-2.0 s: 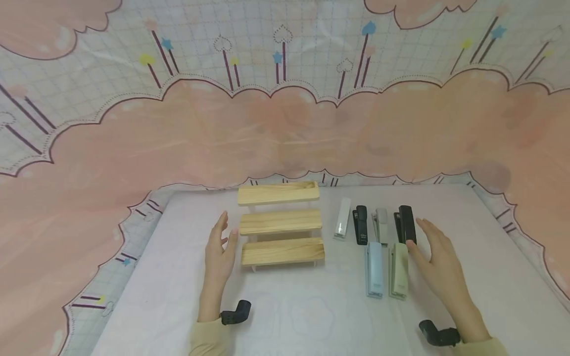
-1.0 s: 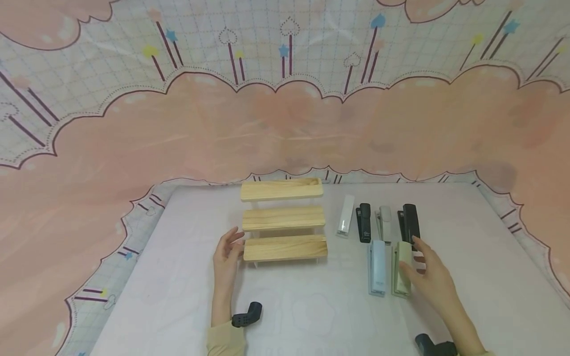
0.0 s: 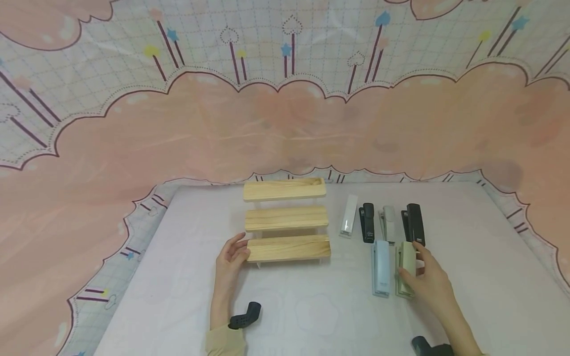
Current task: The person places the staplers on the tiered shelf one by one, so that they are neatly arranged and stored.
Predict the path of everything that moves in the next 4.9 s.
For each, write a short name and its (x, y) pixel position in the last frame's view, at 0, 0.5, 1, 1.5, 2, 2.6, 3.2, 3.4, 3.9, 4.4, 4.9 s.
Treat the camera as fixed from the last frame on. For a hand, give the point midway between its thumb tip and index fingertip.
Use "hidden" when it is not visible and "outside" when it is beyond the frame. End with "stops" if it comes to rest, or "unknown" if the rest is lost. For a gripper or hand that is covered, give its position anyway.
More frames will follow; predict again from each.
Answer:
light green stapler: (406, 268) (406, 268) (408, 268) (410, 263) (408, 254) (396, 237) (379, 224) (373, 220) (360, 210) (346, 196) (325, 184)
right hand: (402, 256) (402, 255) (406, 255) (407, 250) (404, 240) (393, 222) (376, 209) (370, 205) (356, 194) (341, 183) (318, 174)

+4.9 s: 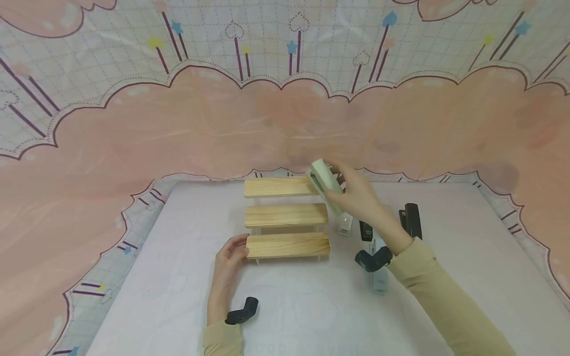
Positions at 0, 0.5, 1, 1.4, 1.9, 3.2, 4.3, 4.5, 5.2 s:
light green stapler: (326, 185) (306, 179) (287, 176) (275, 175) (264, 177) (259, 185) stops
right hand: (320, 174) (298, 169) (277, 167) (263, 165) (251, 170) (248, 176) (295, 176) (307, 182) (349, 206)

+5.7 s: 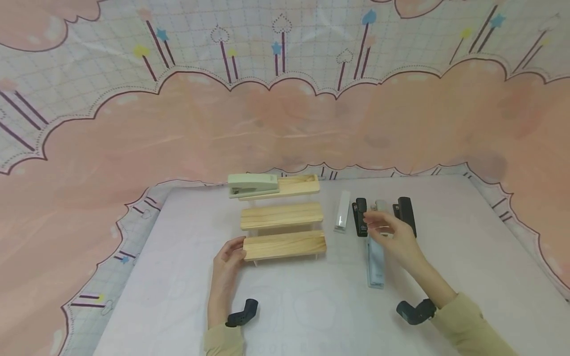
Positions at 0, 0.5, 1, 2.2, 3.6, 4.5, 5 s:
light blue stapler: (376, 261) (376, 261) (376, 260) (375, 260) (365, 234) (343, 197) (324, 185)
right hand: (360, 222) (373, 234) (376, 244) (370, 249) (362, 223) (342, 189) (323, 180)

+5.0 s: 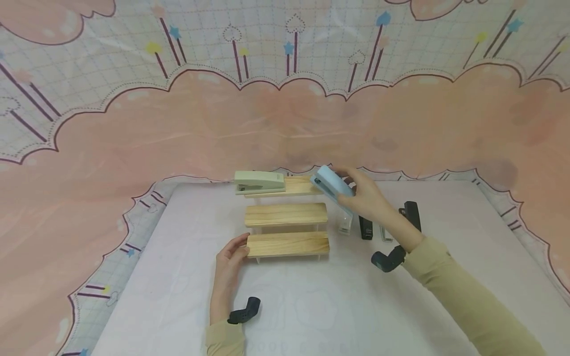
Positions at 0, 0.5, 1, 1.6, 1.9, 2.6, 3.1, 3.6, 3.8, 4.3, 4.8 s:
light blue stapler: (333, 187) (320, 182) (314, 180) stops
right hand: (330, 181) (315, 176) (307, 174) (301, 173) (300, 173) (311, 171) (330, 171) (369, 178) (382, 184) (406, 200) (414, 210)

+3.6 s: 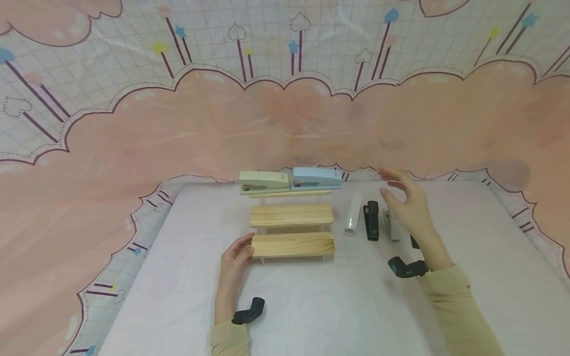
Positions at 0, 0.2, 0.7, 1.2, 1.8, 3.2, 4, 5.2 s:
large black stapler: (414, 240) (414, 240) (414, 240) (414, 240) (421, 224) (421, 225) (425, 218) (398, 211)
right hand: (375, 178) (388, 184) (413, 201) (421, 212) (418, 216) (417, 219) (421, 213) (394, 204)

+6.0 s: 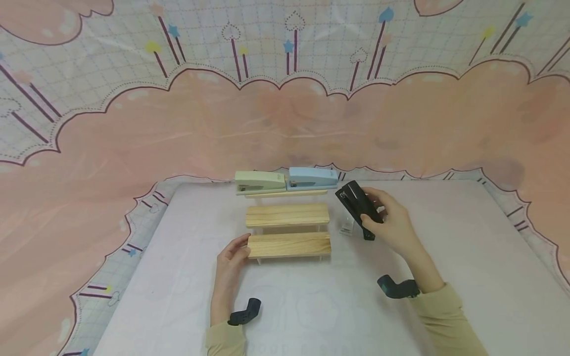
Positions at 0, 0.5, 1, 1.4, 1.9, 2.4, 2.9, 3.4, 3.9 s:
large black stapler: (359, 206) (338, 209) (317, 209) (301, 209) (278, 210) (268, 211) (263, 211) stops
right hand: (357, 202) (335, 206) (313, 207) (296, 206) (273, 206) (262, 204) (255, 205) stops

